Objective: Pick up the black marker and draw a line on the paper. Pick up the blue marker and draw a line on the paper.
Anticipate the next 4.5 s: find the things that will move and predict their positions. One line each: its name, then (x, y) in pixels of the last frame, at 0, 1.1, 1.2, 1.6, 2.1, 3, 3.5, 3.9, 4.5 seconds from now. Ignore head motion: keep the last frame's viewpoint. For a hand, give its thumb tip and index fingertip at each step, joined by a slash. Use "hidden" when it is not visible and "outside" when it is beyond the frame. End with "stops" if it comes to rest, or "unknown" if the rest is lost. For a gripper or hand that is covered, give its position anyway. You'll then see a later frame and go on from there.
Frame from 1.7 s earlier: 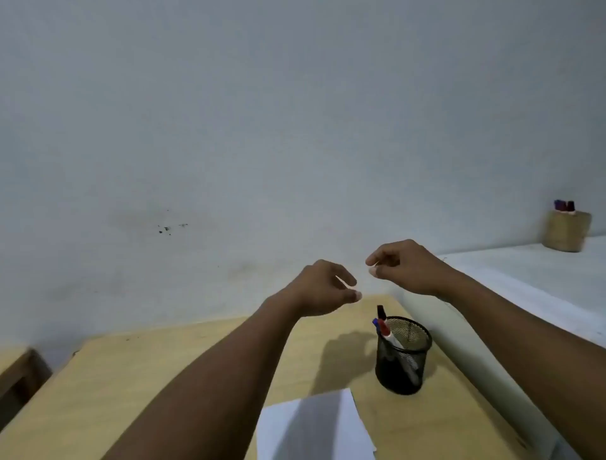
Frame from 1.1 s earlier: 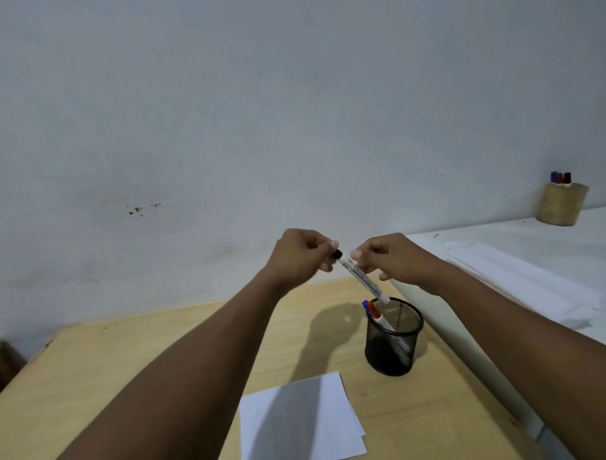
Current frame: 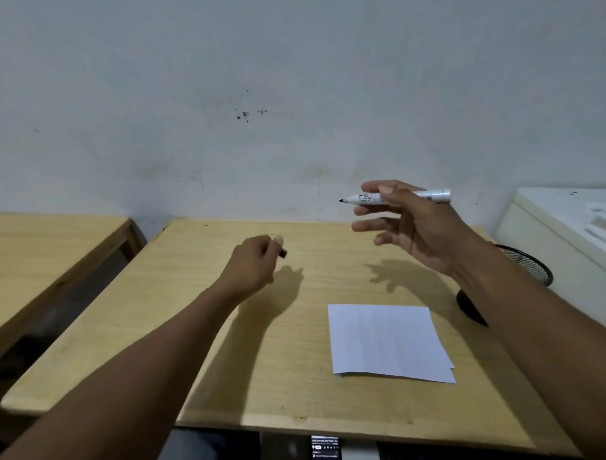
black marker: (396, 197) (366, 285) (369, 285) (368, 292) (363, 294) (419, 226) (511, 210) (511, 208) (497, 234)
black marker cap: (282, 253) (299, 309) (299, 310) (299, 310) (299, 310) (321, 275) (436, 207) (448, 206) hidden
left hand: (280, 235)/(280, 259) (336, 339)/(327, 295) (335, 341)/(329, 302) (334, 340)/(326, 300) (333, 341)/(324, 301) (322, 268)/(320, 273) (434, 197)/(437, 212) (447, 194)/(447, 206) (470, 196)/(464, 206)
right hand: (378, 191)/(363, 192) (339, 277)/(339, 273) (338, 277)/(340, 274) (336, 294)/(343, 302) (333, 298)/(340, 304) (392, 222)/(383, 223) (480, 204)/(474, 206) (482, 200)/(479, 202) (549, 201)/(537, 223)

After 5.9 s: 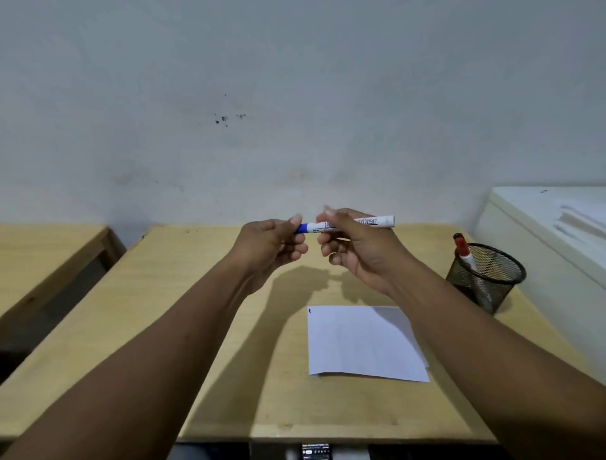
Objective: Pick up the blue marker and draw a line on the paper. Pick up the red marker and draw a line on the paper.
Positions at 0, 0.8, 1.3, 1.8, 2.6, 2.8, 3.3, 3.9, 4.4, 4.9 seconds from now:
blue marker: (346, 225) (363, 289) (353, 295) (360, 287) (474, 208) (485, 209) (470, 246) (475, 271) stops
red marker: (475, 273) (475, 273) (475, 273) (475, 273) (475, 273) (475, 273) (475, 273) (475, 273) (428, 208) (332, 222)
blue marker cap: (301, 229) (290, 304) (291, 306) (291, 306) (409, 215) (431, 213) (445, 209) (464, 248) stops
red marker cap: (462, 247) (462, 247) (462, 247) (462, 247) (462, 247) (462, 247) (462, 247) (421, 210) (386, 179) (291, 224)
left hand: (300, 218)/(302, 233) (316, 314)/(298, 309) (319, 338)/(300, 305) (319, 333)/(301, 306) (404, 214)/(409, 219) (426, 211)/(428, 218) (455, 216)/(448, 220) (459, 242)/(457, 228) (384, 168)/(381, 179) (291, 210)/(296, 229)
right hand: (323, 213)/(317, 224) (326, 291)/(326, 296) (316, 301)/(322, 309) (321, 293)/(326, 300) (454, 205)/(442, 211) (464, 202)/(458, 209) (504, 214)/(507, 231) (476, 216)/(476, 221) (407, 183)/(406, 193) (327, 206)/(316, 218)

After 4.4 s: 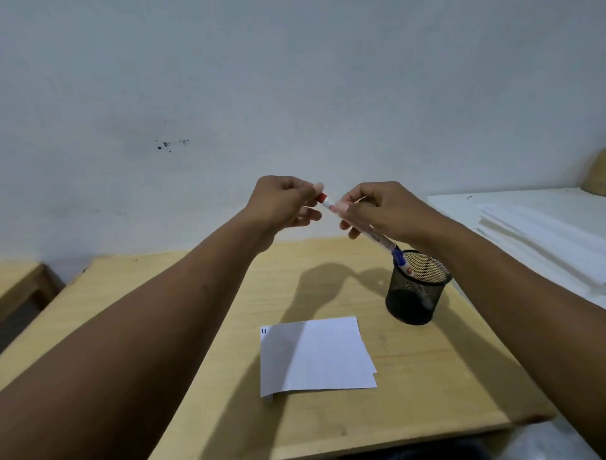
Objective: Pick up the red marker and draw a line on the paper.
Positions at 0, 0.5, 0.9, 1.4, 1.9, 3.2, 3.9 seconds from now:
red marker: (358, 223) (273, 241) (311, 255) (309, 298) (304, 308) (361, 213) (380, 225)
red marker cap: (321, 197) (236, 246) (224, 312) (242, 326) (241, 331) (312, 220) (347, 211)
left hand: (318, 188)/(318, 197) (235, 232)/(242, 250) (228, 294)/(218, 317) (263, 330)/(244, 328) (273, 356)/(246, 330) (306, 221)/(314, 221) (340, 209)/(343, 213)
right hand: (337, 202)/(340, 210) (267, 227)/(259, 239) (292, 257)/(287, 256) (284, 301)/(285, 308) (276, 318)/(283, 323) (347, 211)/(340, 216) (409, 226)/(411, 230)

